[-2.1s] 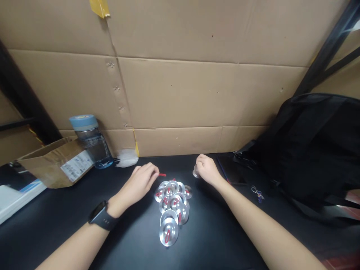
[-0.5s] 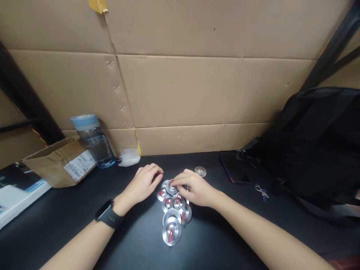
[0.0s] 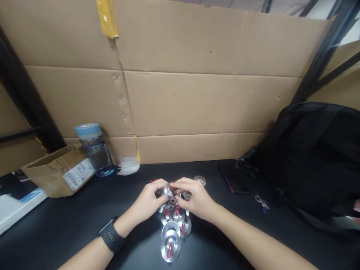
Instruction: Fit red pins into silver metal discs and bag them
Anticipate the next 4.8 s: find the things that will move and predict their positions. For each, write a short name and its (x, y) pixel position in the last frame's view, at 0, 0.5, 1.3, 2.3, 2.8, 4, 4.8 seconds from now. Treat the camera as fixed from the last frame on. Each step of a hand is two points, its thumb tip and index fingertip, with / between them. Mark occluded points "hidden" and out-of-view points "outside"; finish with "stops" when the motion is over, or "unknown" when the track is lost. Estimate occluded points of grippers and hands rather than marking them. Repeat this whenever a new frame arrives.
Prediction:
silver metal disc: (169, 192) (176, 194) (197, 180) (199, 182) (199, 183) (199, 183) hidden
silver metal disc: hidden hidden (173, 197) (176, 194) (176, 193) (177, 192) (196, 181)
red pin: (173, 189) (169, 195) (155, 181) hidden hidden hidden hidden
red pin: hidden hidden (172, 197) (174, 189) (170, 192) (173, 191) (155, 182)
left hand: (173, 193)/(172, 194) (170, 193)/(170, 199) (152, 181)/(152, 183) (171, 193)/(172, 196) (172, 189)/(173, 192) (171, 192)/(173, 193) (151, 182)/(153, 183)
right hand: (177, 197)/(168, 188) (175, 204)/(171, 187) (198, 180)/(200, 178) (182, 197)/(176, 188) (178, 202)/(172, 189) (177, 200)/(171, 188) (195, 188)/(193, 180)

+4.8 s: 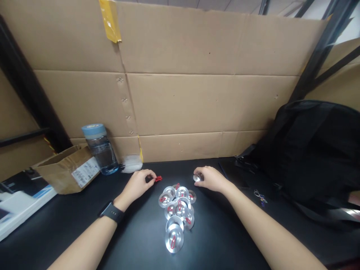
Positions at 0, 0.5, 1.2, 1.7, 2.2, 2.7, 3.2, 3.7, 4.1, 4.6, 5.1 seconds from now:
silver metal disc: (182, 194) (182, 194) (175, 188) (176, 179) (174, 187) (177, 190) (182, 190) (187, 187) (200, 170) (199, 180) (199, 179)
silver metal disc: (165, 200) (166, 197) (167, 194) stops
red pin: hidden hidden hidden (180, 172) (177, 178) (174, 190) (174, 189) (173, 184) (157, 174) (158, 178) hidden
red pin: (164, 200) (164, 200) (164, 200) (164, 200) (164, 200) (164, 200) (164, 200) (164, 200) (164, 200) (164, 200) (170, 193)
left hand: (154, 179)/(157, 180) (165, 201)/(166, 201) (168, 184)/(171, 186) (165, 181)/(169, 184) (171, 187)/(173, 189) (172, 191)/(173, 193) (171, 191)/(174, 193) (167, 185)/(168, 186) (154, 177)/(154, 178) (155, 177)/(153, 181) (169, 194)/(170, 196)
right hand: (197, 185)/(195, 176) (199, 185)/(196, 178) (179, 201)/(167, 197) (184, 192)/(172, 172) (178, 198)/(170, 175) (178, 203)/(172, 183) (177, 212)/(174, 187) (180, 202)/(177, 185) (197, 168)/(195, 166) (198, 179)/(196, 174) (197, 175)/(198, 176)

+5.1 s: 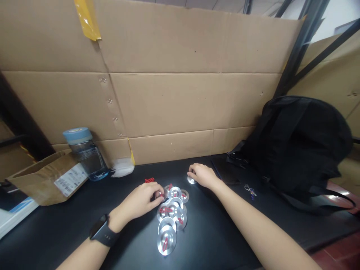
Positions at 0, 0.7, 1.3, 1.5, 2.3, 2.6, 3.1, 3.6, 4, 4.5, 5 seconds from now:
silver metal disc: (160, 195) (165, 189) (180, 179) (191, 173) (191, 178) (189, 178) (185, 178) (182, 180) hidden hidden hidden
silver metal disc: (175, 194) (175, 194) (175, 194) (175, 194) (175, 194) (176, 193) (173, 189) (173, 188) (173, 193) (168, 192) (168, 193)
red pin: (160, 194) (168, 186) (149, 174) (147, 175) hidden hidden hidden hidden hidden hidden hidden
left hand: (162, 195)/(162, 198) (164, 181)/(162, 187) (151, 178)/(151, 175) (147, 177)/(146, 176) (156, 183)/(160, 180) (169, 199)/(178, 194) (170, 198)/(177, 195) (170, 199)/(178, 193) (170, 200)/(177, 197) (169, 191)/(170, 192) (169, 192)/(169, 195)
right hand: (190, 174)/(191, 175) (175, 187)/(172, 175) (176, 190)/(175, 176) (188, 180)/(189, 172) (187, 186)/(183, 177) (183, 178)/(179, 176) (189, 176)/(184, 179) (182, 181)/(178, 182) (178, 191)/(174, 194) (172, 189)/(169, 188) (171, 188)/(168, 189)

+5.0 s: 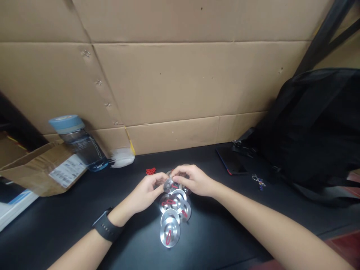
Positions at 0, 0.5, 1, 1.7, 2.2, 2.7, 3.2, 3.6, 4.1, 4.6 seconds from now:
silver metal disc: (170, 184) (187, 162) (185, 169) hidden hidden hidden hidden hidden hidden hidden
silver metal disc: (171, 179) (171, 179) (171, 179) (167, 178) (173, 179) (170, 178) (174, 176) (188, 171) stops
red pin: (170, 178) (154, 165) (152, 171) hidden hidden hidden hidden hidden hidden hidden
red pin: hidden (173, 172) (173, 172) hidden hidden (174, 179) (163, 172) (151, 169) (150, 170) hidden
left hand: (171, 184)/(172, 186) (153, 169)/(153, 170) (151, 171)/(151, 173) (157, 177)/(166, 172) (161, 178)/(165, 179) (167, 180)/(168, 181) (158, 175)/(160, 175) (147, 169)/(147, 169) (149, 172)/(150, 167) (151, 175)/(155, 169)
right hand: (173, 180)/(170, 181) (187, 157)/(186, 156) (187, 168)/(184, 168) (178, 177)/(169, 174) (175, 177)/(172, 179) (170, 187)/(167, 171) (175, 184)/(170, 168) (188, 177)/(185, 170) (190, 178)/(185, 172) (185, 188)/(183, 187)

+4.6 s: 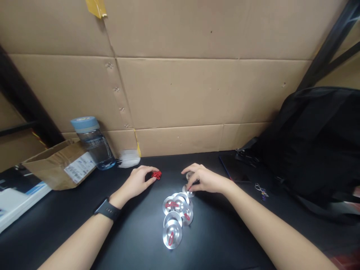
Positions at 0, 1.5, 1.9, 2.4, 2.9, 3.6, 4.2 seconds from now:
silver metal disc: (188, 191) (174, 188) (190, 175) (192, 177) (192, 177) hidden hidden
silver metal disc: (179, 205) (179, 205) (179, 205) (179, 205) (179, 205) (172, 181) (173, 186)
red pin: (188, 190) (169, 182) (157, 174) (159, 175) hidden hidden hidden
red pin: hidden hidden (177, 205) (177, 205) (175, 195) (173, 180) (176, 183)
left hand: (156, 177)/(159, 172) (166, 185)/(169, 185) (154, 172)/(155, 174) (157, 174)/(159, 175) (162, 178)/(165, 180) (170, 185)/(170, 183) (168, 186)/(170, 185)
right hand: (188, 192)/(186, 191) (179, 198)/(168, 184) (193, 181)/(185, 172) (193, 181)/(188, 177) (184, 208)/(173, 215) (180, 192)/(169, 180) (178, 194)/(170, 180)

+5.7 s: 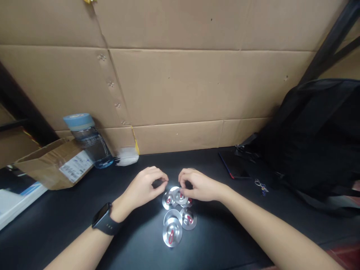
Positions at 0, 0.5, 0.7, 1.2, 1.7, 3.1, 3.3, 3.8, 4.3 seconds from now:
silver metal disc: (181, 197) (173, 186) (172, 186) (192, 165) (192, 172) hidden hidden hidden hidden
silver metal disc: (169, 200) (169, 200) (169, 200) (169, 200) (169, 200) (173, 180) (175, 181) (187, 171) (193, 173)
red pin: (182, 197) (171, 185) (167, 181) (159, 171) (159, 173) hidden hidden hidden hidden
red pin: (169, 200) (169, 200) (169, 200) (169, 200) (169, 200) (177, 178) (178, 181) (159, 170) (158, 173)
left hand: (165, 182)/(168, 182) (176, 186)/(175, 185) (175, 186)/(175, 186) (156, 172)/(156, 173) (157, 175)/(155, 178) (172, 184)/(169, 169) (172, 185)/(169, 171) (155, 171)/(158, 171) (155, 172)/(157, 173)
right hand: (182, 191)/(185, 191) (175, 182)/(181, 188) (174, 187)/(184, 190) (185, 172)/(192, 166) (188, 182)/(191, 172) (174, 194)/(170, 170) (174, 197)/(169, 177) (186, 180)/(183, 168) (192, 180)/(191, 170)

